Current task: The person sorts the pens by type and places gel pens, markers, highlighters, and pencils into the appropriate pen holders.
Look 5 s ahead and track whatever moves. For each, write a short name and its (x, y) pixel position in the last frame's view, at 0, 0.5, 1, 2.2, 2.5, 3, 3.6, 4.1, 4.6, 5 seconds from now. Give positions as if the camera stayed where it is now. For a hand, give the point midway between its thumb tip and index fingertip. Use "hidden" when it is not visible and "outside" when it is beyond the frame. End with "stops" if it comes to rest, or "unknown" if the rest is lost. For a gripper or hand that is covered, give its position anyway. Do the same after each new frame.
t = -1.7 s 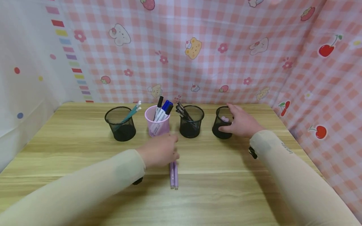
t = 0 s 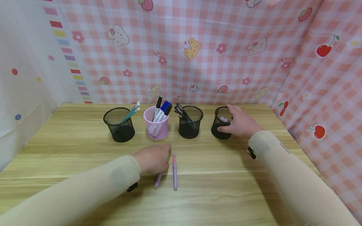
purple highlighter: (161, 175) (159, 174) (164, 169) (183, 142) (186, 135) (191, 123) (201, 117) (207, 111) (213, 110) (215, 112)
left hand: (167, 159) (167, 156) (173, 148) (182, 127) (181, 120) (181, 113) (189, 110) (196, 105) (203, 103) (207, 105)

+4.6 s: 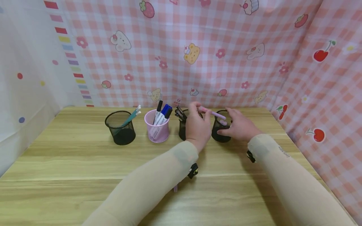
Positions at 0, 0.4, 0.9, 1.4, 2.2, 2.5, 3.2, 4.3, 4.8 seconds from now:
purple highlighter: (212, 113) (215, 115) (225, 121) stops
purple highlighter: (175, 189) (175, 189) (175, 189) (175, 189) (175, 189) (176, 179) (170, 180) (167, 179) (175, 167)
left hand: (203, 106) (207, 108) (212, 111) (215, 119) (179, 163) (178, 164) (173, 163) (179, 160) (183, 151)

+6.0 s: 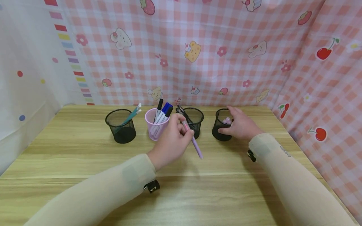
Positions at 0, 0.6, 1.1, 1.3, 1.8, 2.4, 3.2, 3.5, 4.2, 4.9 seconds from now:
purple highlighter: (193, 140) (198, 127) (201, 122) (201, 121) (201, 118) (209, 116) (216, 113) (220, 115) (223, 119) (221, 119)
left hand: (189, 126) (188, 116) (189, 113) (189, 113) (190, 111) (198, 110) (207, 108) (213, 111) (218, 120) (203, 136)

